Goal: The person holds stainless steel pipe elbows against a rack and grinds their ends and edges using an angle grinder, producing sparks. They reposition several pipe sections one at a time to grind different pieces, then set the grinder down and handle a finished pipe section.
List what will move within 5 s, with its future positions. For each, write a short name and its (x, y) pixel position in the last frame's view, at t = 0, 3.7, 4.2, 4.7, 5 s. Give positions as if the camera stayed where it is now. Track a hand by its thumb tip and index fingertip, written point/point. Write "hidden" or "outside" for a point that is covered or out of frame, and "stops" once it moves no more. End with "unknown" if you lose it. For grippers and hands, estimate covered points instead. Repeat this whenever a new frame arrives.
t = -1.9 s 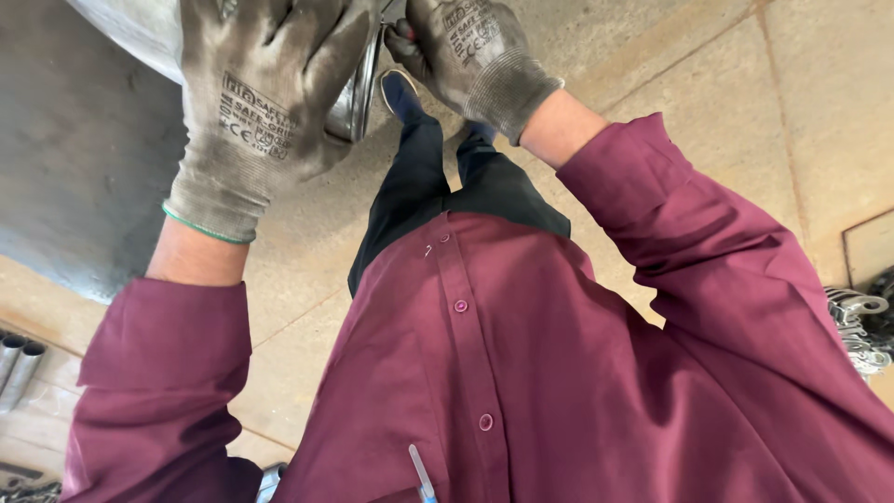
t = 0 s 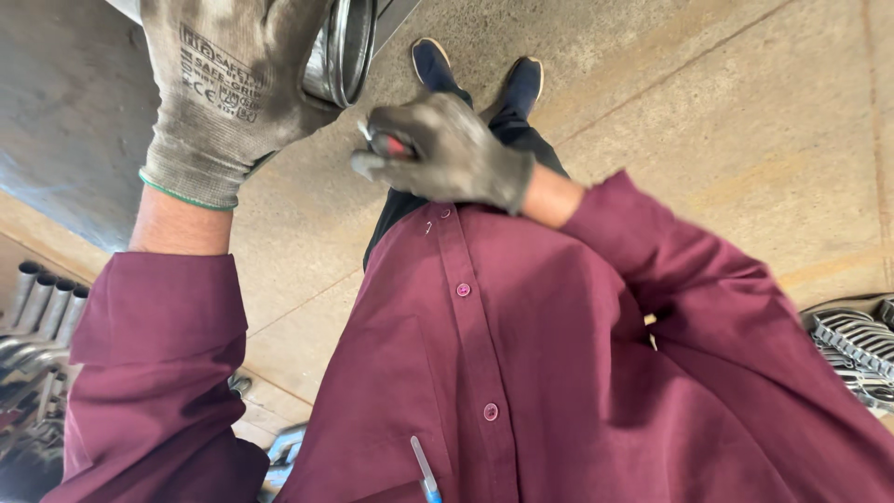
stainless steel pipe elbow: (338, 49) (326, 38) (323, 31) (326, 35) (318, 40)
red-handled hand tool: (388, 142) (447, 15) hidden hidden hidden
flat metal file: hidden hidden hidden (488, 28) (394, 45)
left hand: (288, 70)/outside (258, 45)/outside (308, 61)/outside (290, 40)/outside (280, 29)/outside
right hand: (369, 166)/(387, 142) (390, 19)/outside unknown

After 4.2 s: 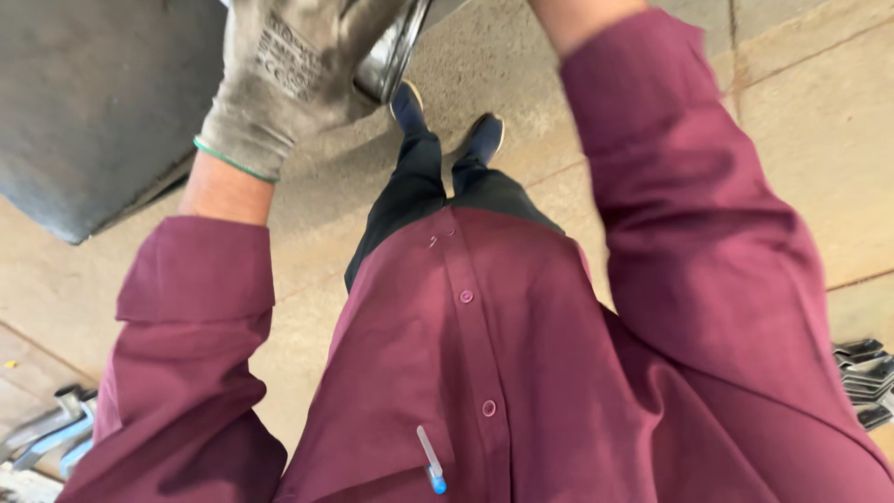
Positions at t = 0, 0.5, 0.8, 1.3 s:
flat metal file: hidden (522, 77) (439, 76) (467, 49)
left hand: (362, 76)/outside (351, 55)/(374, 0) (346, 45)/(364, 8) (342, 61)/(346, 32)

